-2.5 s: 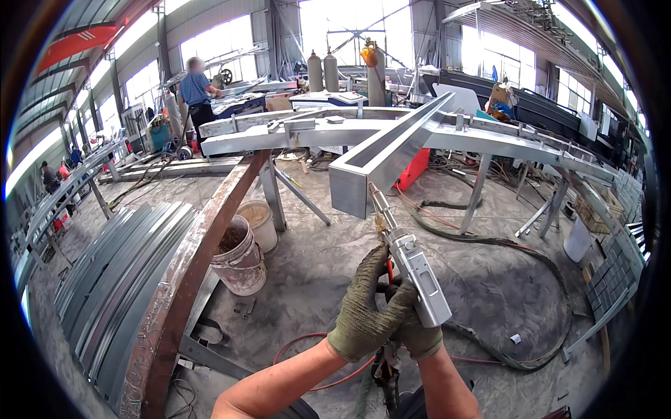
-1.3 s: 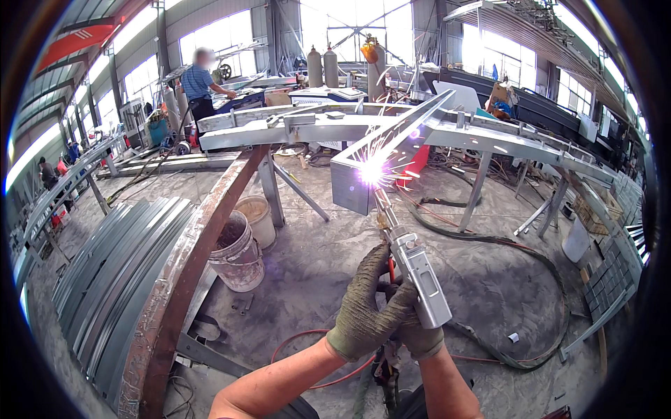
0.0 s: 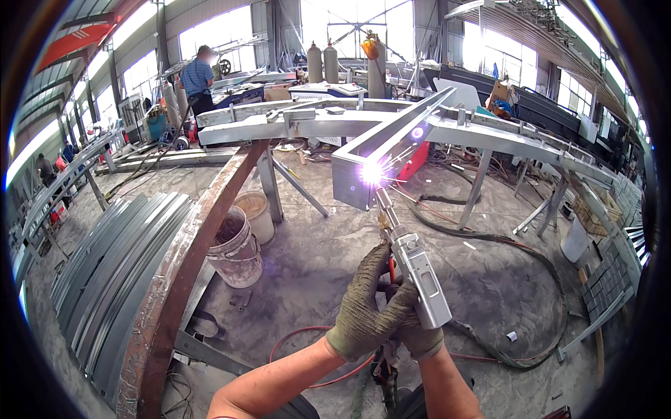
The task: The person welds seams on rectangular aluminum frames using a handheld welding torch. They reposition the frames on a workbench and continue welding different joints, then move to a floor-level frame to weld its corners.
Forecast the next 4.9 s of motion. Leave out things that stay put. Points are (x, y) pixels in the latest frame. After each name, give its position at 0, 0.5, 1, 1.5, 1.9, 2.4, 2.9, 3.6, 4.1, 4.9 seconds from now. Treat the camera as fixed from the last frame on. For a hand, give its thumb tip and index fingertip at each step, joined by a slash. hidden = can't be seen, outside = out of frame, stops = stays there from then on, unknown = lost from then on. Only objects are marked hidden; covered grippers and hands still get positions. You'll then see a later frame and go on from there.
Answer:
silver handheld welding torch: (411, 261) (411, 263) (411, 263) (411, 265) (411, 267) (411, 268) (410, 269) stops
left hand: (413, 291)/(390, 245) (415, 292)/(392, 246) (413, 294)/(389, 248) (414, 295)/(391, 250) (413, 297)/(388, 250) (413, 298)/(388, 252) (413, 299)/(389, 252) (412, 300)/(388, 255) stops
right hand: (387, 296)/(389, 282) (390, 294)/(388, 287) (391, 299)/(390, 291) (392, 298)/(390, 294) (392, 299)/(389, 296) stops

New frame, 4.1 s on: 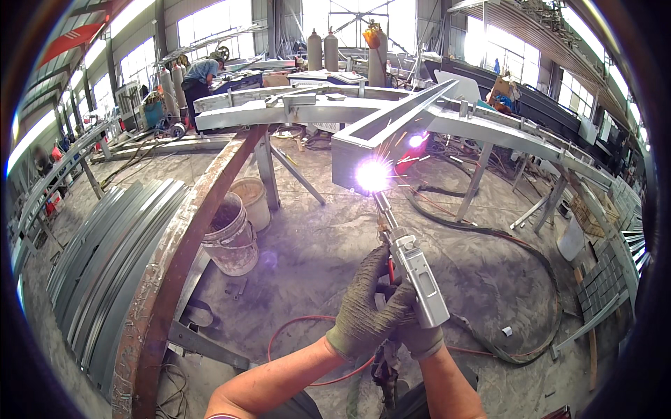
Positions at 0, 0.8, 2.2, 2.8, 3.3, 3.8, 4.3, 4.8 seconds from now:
silver handheld welding torch: (410, 263) (410, 264) (408, 268) (406, 270) (405, 272) (396, 274) (408, 270) (407, 269)
left hand: (414, 292)/(389, 246) (414, 293)/(391, 248) (413, 296)/(391, 252) (410, 297)/(388, 255) (408, 299)/(389, 258) (397, 292)/(385, 263) (407, 297)/(391, 262) (407, 297)/(386, 259)

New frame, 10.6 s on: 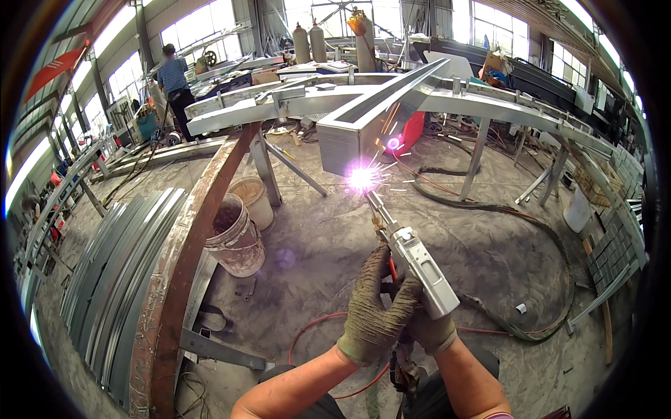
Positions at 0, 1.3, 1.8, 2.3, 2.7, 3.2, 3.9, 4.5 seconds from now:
silver handheld welding torch: (413, 255) (416, 219) (413, 219) stops
left hand: (418, 284)/(395, 245) (425, 254)/(389, 209) (421, 253)/(387, 208) (422, 256)/(385, 210) stops
right hand: (397, 292)/(394, 282) (392, 264)/(396, 242) (387, 266)/(390, 241) (388, 265)/(388, 244) (387, 273)/(391, 251) stops

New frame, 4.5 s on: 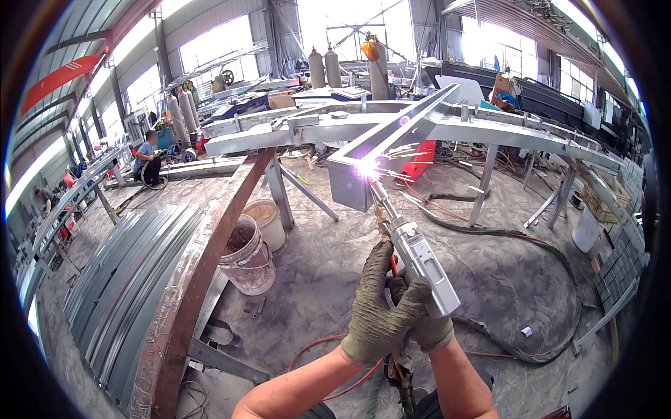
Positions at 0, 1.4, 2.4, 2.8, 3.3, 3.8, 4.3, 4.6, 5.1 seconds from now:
silver handheld welding torch: (414, 251) (414, 254) (415, 254) (415, 253) (414, 255) (425, 267) (448, 247) (444, 250) (417, 255)
left hand: (421, 285)/(390, 241) (423, 284)/(392, 240) (423, 286)/(392, 242) (427, 284)/(397, 241) (425, 284)/(396, 241) (432, 302)/(402, 254) (377, 296)/(365, 270) (316, 142)/(297, 144) (383, 170)/(350, 149)
right hand: (390, 293)/(393, 277) (387, 296)/(389, 282) (390, 296)/(392, 278) (386, 305)/(394, 277) (386, 307)/(394, 283) (398, 302)/(400, 286) (425, 280)/(429, 272) (425, 271)/(431, 259) (399, 271)/(404, 264)

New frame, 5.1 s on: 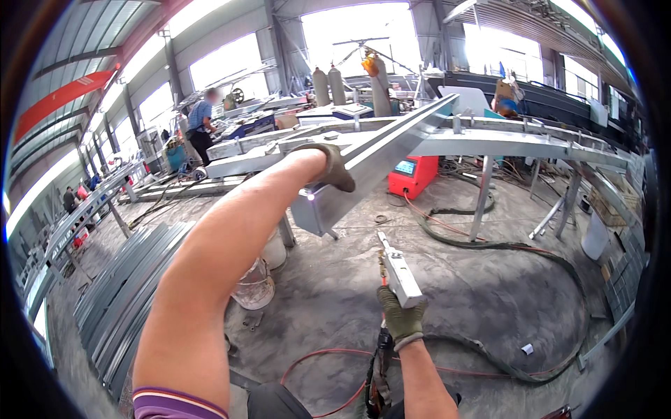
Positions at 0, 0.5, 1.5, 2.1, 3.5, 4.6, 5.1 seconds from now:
silver handheld welding torch: (398, 274) (411, 272) (419, 271) (418, 275) (386, 278) (344, 268) (343, 267)
long rectangular aluminum frame: (377, 155) (395, 140) (376, 153) (379, 152) (354, 163) stops
left hand: (354, 192)/(327, 172) (343, 180)/(339, 170) (355, 185)/(349, 173) (347, 186)/(329, 171) (331, 315)/(315, 268) (346, 309)/(317, 261) (347, 308)/(315, 259)
right hand: (378, 290)/(387, 283) (393, 287)/(402, 281) (400, 287)/(413, 273) (396, 291)/(404, 282) (360, 313)/(363, 301) (328, 304)/(329, 285) (326, 302)/(327, 286)

